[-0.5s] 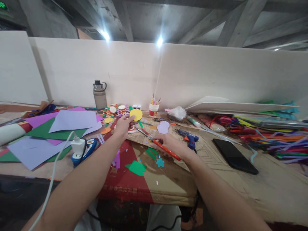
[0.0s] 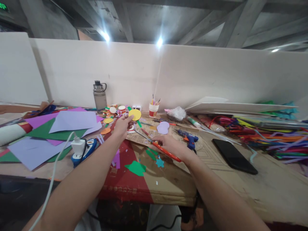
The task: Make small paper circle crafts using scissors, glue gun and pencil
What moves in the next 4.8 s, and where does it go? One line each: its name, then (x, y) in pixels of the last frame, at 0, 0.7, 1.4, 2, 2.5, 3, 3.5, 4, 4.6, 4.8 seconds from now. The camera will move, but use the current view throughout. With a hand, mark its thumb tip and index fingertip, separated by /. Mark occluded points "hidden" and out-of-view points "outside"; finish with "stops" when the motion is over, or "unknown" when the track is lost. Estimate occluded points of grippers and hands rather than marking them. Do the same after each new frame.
yellow paper circle craft with green strip: (135, 115) (133, 114) (134, 114) (136, 115) (137, 115) (137, 115) (136, 116) (128, 111) (134, 115) (135, 117)
scissors with red and yellow handles: (158, 145) (156, 144) (157, 143) (158, 143) (158, 143) (158, 144) (158, 145) (158, 139) (165, 139) (165, 139)
left hand: (135, 116)/(133, 117) (133, 114)/(131, 115) (134, 114)/(132, 115) (136, 115)/(133, 116) (137, 115)/(133, 117) (137, 115)/(134, 117) (137, 116)/(134, 117) (128, 113)/(125, 114) (133, 117)/(131, 115) (134, 119)/(132, 117)
right hand: (149, 146)/(154, 150) (152, 149)/(150, 143) (150, 143)/(150, 143) (149, 144)/(156, 150) (149, 145)/(157, 149) (150, 145)/(157, 150) (150, 146)/(156, 150) (151, 140)/(150, 135) (161, 136)/(161, 136) (162, 139)/(161, 138)

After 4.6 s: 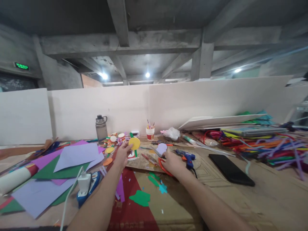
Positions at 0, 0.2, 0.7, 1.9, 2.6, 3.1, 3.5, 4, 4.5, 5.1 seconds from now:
yellow paper circle craft with green strip: (134, 144) (136, 145) (139, 149) (142, 162) stops
scissors with red and yellow handles: (162, 162) (162, 162) (163, 165) (167, 170) stops
left hand: (134, 145)/(132, 142) (135, 146)/(133, 145) (137, 148)/(135, 147) (138, 155)/(134, 160) (142, 146)/(144, 147) (139, 146)/(140, 148) (148, 147)/(148, 152) (147, 146)/(148, 150) (148, 150)/(149, 148) (149, 149)/(149, 151)
right hand: (162, 159)/(162, 159) (163, 163)/(163, 161) (166, 165)/(165, 162) unknown

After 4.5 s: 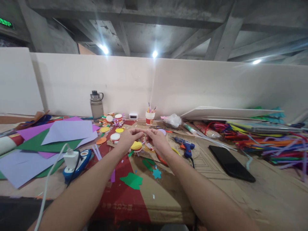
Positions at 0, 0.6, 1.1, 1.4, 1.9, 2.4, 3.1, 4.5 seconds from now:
yellow paper circle craft with green strip: (136, 146) (136, 146) (136, 146) (136, 146) (136, 146) (136, 146) (137, 147) (133, 127)
left hand: (145, 133)/(145, 132) (146, 133)/(145, 135) (144, 133)/(143, 136) (145, 133)/(143, 136) (144, 132)/(142, 137) (127, 119)/(128, 127) (135, 145)/(131, 146) (133, 128)/(131, 128)
right hand: (145, 129)/(147, 136) (144, 132)/(142, 133) (143, 132)/(141, 131) (144, 133)/(142, 131) (142, 133)/(140, 133) (133, 149)/(135, 158) (141, 148)/(143, 153) (149, 129)/(150, 135)

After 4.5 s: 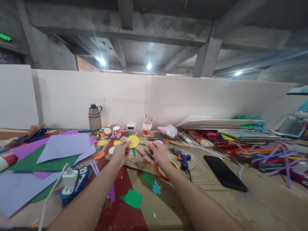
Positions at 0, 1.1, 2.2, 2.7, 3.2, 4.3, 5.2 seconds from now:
yellow paper circle craft with green strip: (133, 142) (134, 143) (140, 153) (136, 156) (136, 156) (136, 156) (139, 156)
orange pencil: hidden (149, 121) (154, 117) (144, 130) (141, 142) (131, 138) (144, 151)
left hand: (133, 142)/(131, 142) (135, 142)/(134, 143) (142, 151)/(139, 151) (136, 143)/(131, 147) (142, 144)/(140, 151) (134, 140)/(135, 144) (135, 157)/(134, 159)
right hand: (148, 143)/(149, 148) (155, 117)/(154, 117) (160, 113)/(160, 113) (147, 121)/(148, 123) (143, 133)/(146, 136) (148, 155)/(147, 153) (145, 153)/(141, 153)

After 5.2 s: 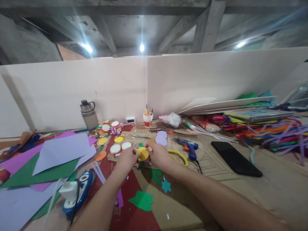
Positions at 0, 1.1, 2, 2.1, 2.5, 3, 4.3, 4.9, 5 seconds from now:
yellow paper circle craft with green strip: (142, 154) (141, 139) (142, 141) stops
orange pencil: (147, 147) (164, 137) (160, 144) (159, 145) (158, 145) (157, 147) (160, 146) stops
left hand: (138, 154)/(137, 156) (141, 139)/(139, 137) (144, 141)/(144, 141) (144, 141)/(144, 143) (146, 141)/(146, 141) (145, 142)/(147, 140) (145, 141)/(146, 142) (145, 141)/(145, 138) (144, 141)/(145, 138)
right hand: (148, 149)/(144, 149) (158, 134)/(152, 132) (150, 141)/(149, 138) (150, 140)/(149, 138) (149, 141)/(148, 140) (148, 143)/(146, 141) (150, 140)/(148, 141) stops

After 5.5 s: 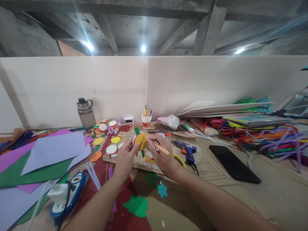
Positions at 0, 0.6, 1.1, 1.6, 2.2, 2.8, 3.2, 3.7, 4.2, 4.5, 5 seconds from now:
yellow paper circle craft with green strip: (141, 142) (140, 142) (140, 141) (139, 140) (137, 140) stops

